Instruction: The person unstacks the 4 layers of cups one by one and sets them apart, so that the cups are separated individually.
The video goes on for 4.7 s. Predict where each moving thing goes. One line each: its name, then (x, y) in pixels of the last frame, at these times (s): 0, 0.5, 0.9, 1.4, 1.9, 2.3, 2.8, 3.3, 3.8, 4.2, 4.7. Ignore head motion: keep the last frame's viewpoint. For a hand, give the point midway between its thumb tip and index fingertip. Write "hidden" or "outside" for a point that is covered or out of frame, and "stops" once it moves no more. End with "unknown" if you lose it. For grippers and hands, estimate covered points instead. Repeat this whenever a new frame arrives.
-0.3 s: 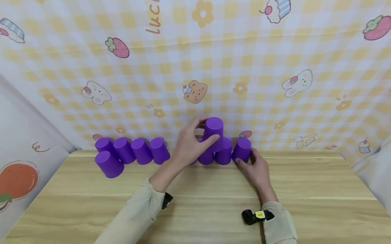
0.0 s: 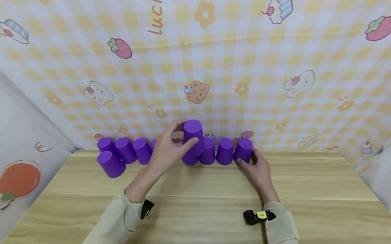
purple plastic cup: (194, 136) (176, 139) (152, 146) (131, 159) (127, 164) (130, 165) (129, 164) (129, 165) (126, 160) stops
purple plastic cup: (190, 159) (190, 159) (190, 159) (190, 159) (190, 159) (190, 159) (190, 159) (190, 159) (190, 159) (190, 159) (190, 151)
left hand: (192, 130) (173, 133) (147, 140) (125, 154) (121, 160) (122, 161) (121, 161) (117, 158) (156, 156) (180, 148) (188, 142)

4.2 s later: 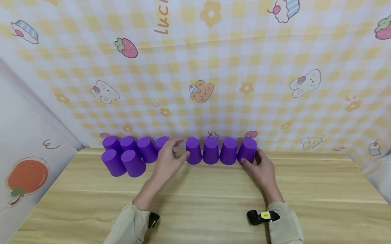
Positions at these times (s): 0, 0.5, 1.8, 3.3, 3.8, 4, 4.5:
purple plastic cup: (194, 150) (194, 150) (181, 154) (154, 164) stops
left hand: (184, 147) (192, 142) (178, 148) (151, 158) (149, 157) (148, 157) (149, 154)

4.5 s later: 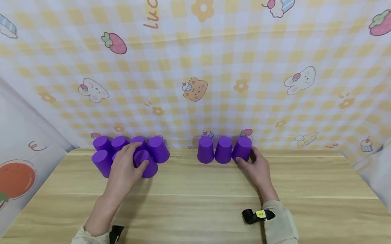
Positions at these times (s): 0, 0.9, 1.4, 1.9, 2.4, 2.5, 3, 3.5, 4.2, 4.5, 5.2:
purple plastic cup: (205, 150) (205, 150) (206, 150) (206, 150) (203, 152) (201, 153) (192, 156) (185, 160) (168, 168) (158, 170) (124, 178)
left hand: (141, 155) (195, 148) (202, 143) (204, 145) (201, 145) (198, 146) (189, 150) (183, 154) (163, 163) (153, 164) (117, 173)

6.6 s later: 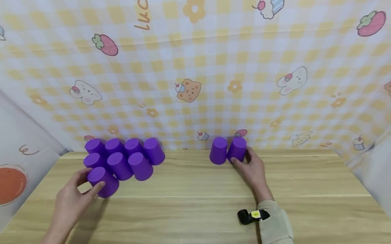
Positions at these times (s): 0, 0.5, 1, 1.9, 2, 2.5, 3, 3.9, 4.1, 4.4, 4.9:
purple plastic cup: (103, 182) (94, 182) stops
purple plastic cup: (218, 150) (218, 150) (218, 150) (219, 150) (219, 150) (212, 151) (200, 158) (137, 181) (125, 182) stops
left hand: (93, 177) (86, 177) (158, 163) (218, 144) (219, 145) (212, 145) (199, 152) (131, 176) (118, 178) (113, 180) (114, 179)

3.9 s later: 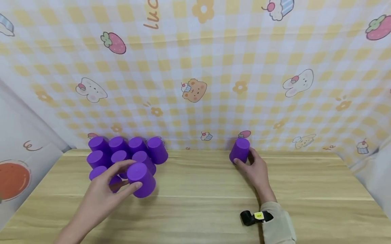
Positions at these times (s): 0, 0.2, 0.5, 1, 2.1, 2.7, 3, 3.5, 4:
purple plastic cup: (142, 180) (130, 181) (125, 183) (127, 182) (127, 181) stops
purple plastic cup: (239, 150) (239, 150) (239, 150) (239, 150) (239, 150) (240, 151) (237, 151) (192, 157) (119, 204)
left hand: (136, 175) (122, 177) (118, 178) (118, 177) (114, 176) (76, 200) (66, 212) (86, 214) (82, 217)

